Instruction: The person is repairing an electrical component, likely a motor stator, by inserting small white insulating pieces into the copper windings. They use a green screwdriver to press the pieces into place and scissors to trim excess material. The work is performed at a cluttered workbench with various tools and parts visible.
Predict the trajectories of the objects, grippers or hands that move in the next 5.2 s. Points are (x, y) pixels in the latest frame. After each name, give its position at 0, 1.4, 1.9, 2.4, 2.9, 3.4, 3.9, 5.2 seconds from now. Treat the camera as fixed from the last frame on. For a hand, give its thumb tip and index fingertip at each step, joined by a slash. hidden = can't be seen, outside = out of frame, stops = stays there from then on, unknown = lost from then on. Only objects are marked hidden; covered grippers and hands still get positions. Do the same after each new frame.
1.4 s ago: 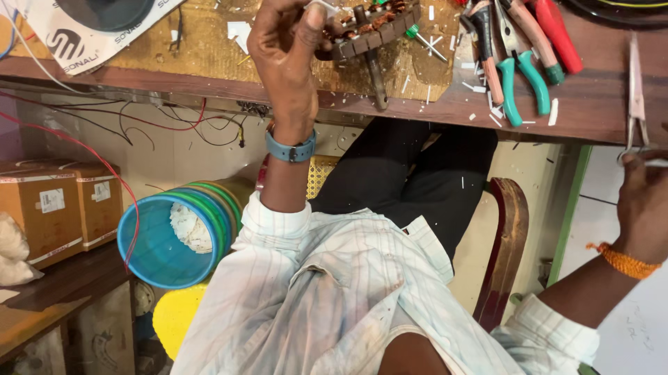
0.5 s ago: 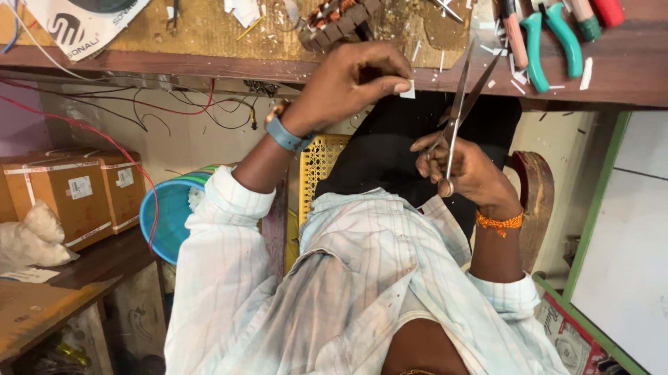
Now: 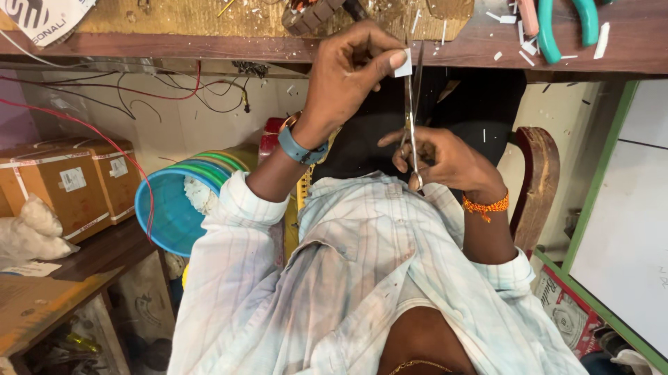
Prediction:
metal scissors: (411, 120) (532, 85) (497, 104) (484, 106) (448, 105) (405, 113) (395, 121) (385, 130)
small white insulating piece: (403, 64) (392, 84) (407, 105) (428, 111) (408, 67) (401, 66) (389, 66) (385, 78)
left hand: (401, 55)/(399, 55) (394, 90)/(397, 55) (404, 113)/(417, 95) (418, 116)/(420, 107) (399, 66)/(405, 50) (398, 58)/(399, 60) (387, 55)/(382, 61) (381, 71)/(376, 74)
right hand: (402, 179)/(384, 144) (474, 118)/(469, 68) (414, 109)/(433, 93) (414, 105)/(436, 94) (405, 151)/(403, 113) (394, 188)/(384, 153) (399, 179)/(383, 145) (406, 188)/(395, 157)

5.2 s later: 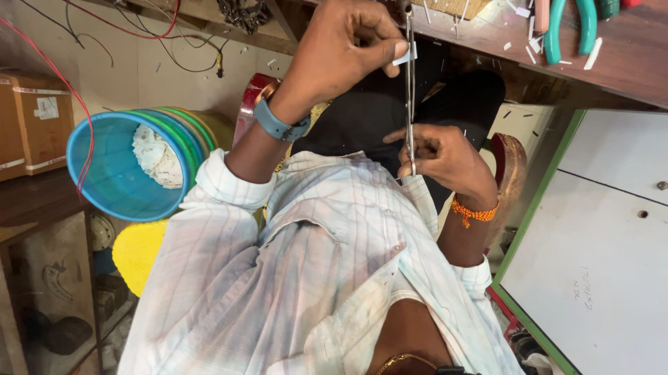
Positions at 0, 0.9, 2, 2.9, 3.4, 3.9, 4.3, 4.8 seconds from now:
metal scissors: (410, 99) (403, 104) outside stops
small white insulating piece: (406, 53) (397, 61) (398, 69) (407, 64) (420, 63) (409, 74) (413, 78) (414, 76)
left hand: (404, 45)/(398, 48) (396, 48)/(391, 50) (391, 74)/(387, 71) (397, 63)/(393, 61) (416, 72)/(413, 57) (402, 74)/(404, 69) (409, 77)/(404, 74) (401, 79)/(404, 70)
right hand: (397, 175)/(390, 142) (396, 172)/(393, 154) (399, 77)/(406, 55) (415, 60)/(414, 58) (429, 62)/(439, 47) (414, 71)/(425, 75) (417, 79)/(429, 77) (416, 76)/(419, 69)

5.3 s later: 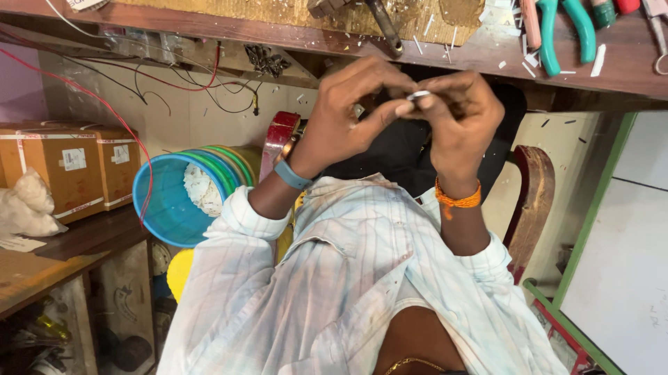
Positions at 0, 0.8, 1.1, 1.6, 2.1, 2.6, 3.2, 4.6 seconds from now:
small white insulating piece: (420, 95) (425, 99) (491, 80) (478, 24) outside outside outside outside
motor stator with copper windings and shaft: (339, 5) (339, 5) (339, 5) outside outside outside outside outside
left hand: (406, 103)/(407, 86) (415, 103)/(413, 86) (340, 32)/outside outside outside outside outside outside
right hand: (427, 91)/(434, 89) (435, 97)/(430, 94) (484, 99)/(489, 85) (493, 16)/(505, 11) outside outside outside outside

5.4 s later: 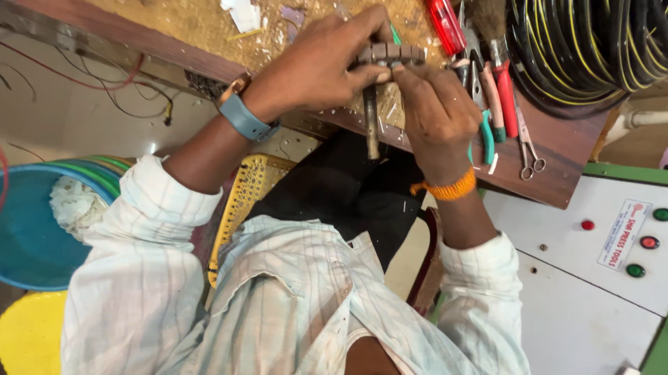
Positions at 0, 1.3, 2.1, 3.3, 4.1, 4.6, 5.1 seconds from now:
small white insulating piece: (394, 66) (390, 89) (380, 97) hidden (382, 94) hidden hidden
motor stator with copper windings and shaft: (386, 55) (385, 78) (376, 87) (387, 92) (385, 88) (396, 77) (393, 93)
green screwdriver: (395, 35) (395, 35) (395, 35) (395, 35) (395, 35) (423, 46) (528, 123)
left hand: (386, 73)/(384, 35) (378, 95)/(383, 60) (385, 106)/(371, 69) (381, 117)/(376, 81) (376, 107)/(375, 76) (373, 91)/(391, 44) (382, 109)/(393, 81)
right hand: (402, 73)/(403, 67) (384, 94)/(418, 50) (379, 97)/(393, 67) (398, 120)/(400, 96) (397, 101)/(422, 67) (432, 54)/(446, 34) (518, 131)/(562, 111)

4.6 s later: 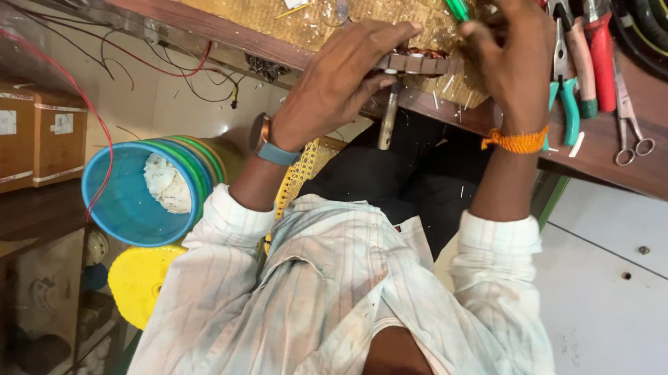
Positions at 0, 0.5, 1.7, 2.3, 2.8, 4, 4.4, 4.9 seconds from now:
motor stator with copper windings and shaft: (415, 65) (413, 82) (431, 88) (431, 94) (426, 97) (390, 47) (390, 29) (406, 29)
green screwdriver: (460, 14) (594, 104) (511, 164) (489, 150) (465, 142) (483, 82) (465, 84) (543, 39)
left hand: (392, 81)/(403, 29) (404, 100)/(411, 69) (400, 111)/(428, 64) (405, 124)/(437, 71) (403, 120)/(439, 85) (384, 62)/(394, 26) (383, 36)/outside (400, 44)/outside
right hand: (469, 24)/outside (577, 116)/(648, 84) (498, 169)/(546, 161) (474, 136)/(514, 138) (445, 114)/(468, 110) (461, 83)/(498, 48) (438, 69)/(452, 55) (522, 49)/outside

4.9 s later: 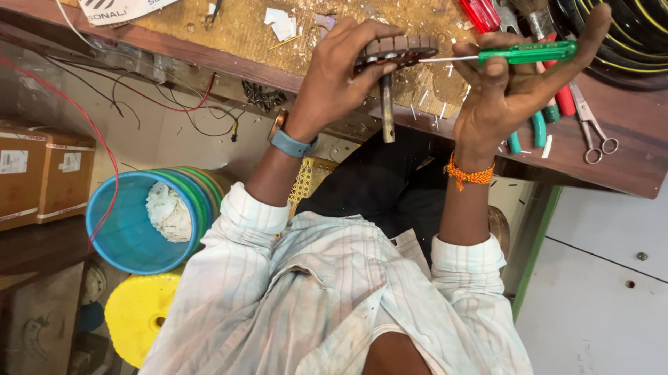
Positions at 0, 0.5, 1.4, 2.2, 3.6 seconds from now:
green screwdriver: (506, 54) (491, 52) (496, 53) (462, 70) hidden
left hand: (390, 65)/(395, 28) (391, 73)/(395, 34) (387, 77)/(391, 41) (403, 67)/(411, 29) (386, 60)/(396, 27)
right hand: (489, 61)/(602, 27) (466, 57)/(552, 12) (472, 56)/(556, 19) (438, 69)/(494, 44) (414, 59)/(419, 19)

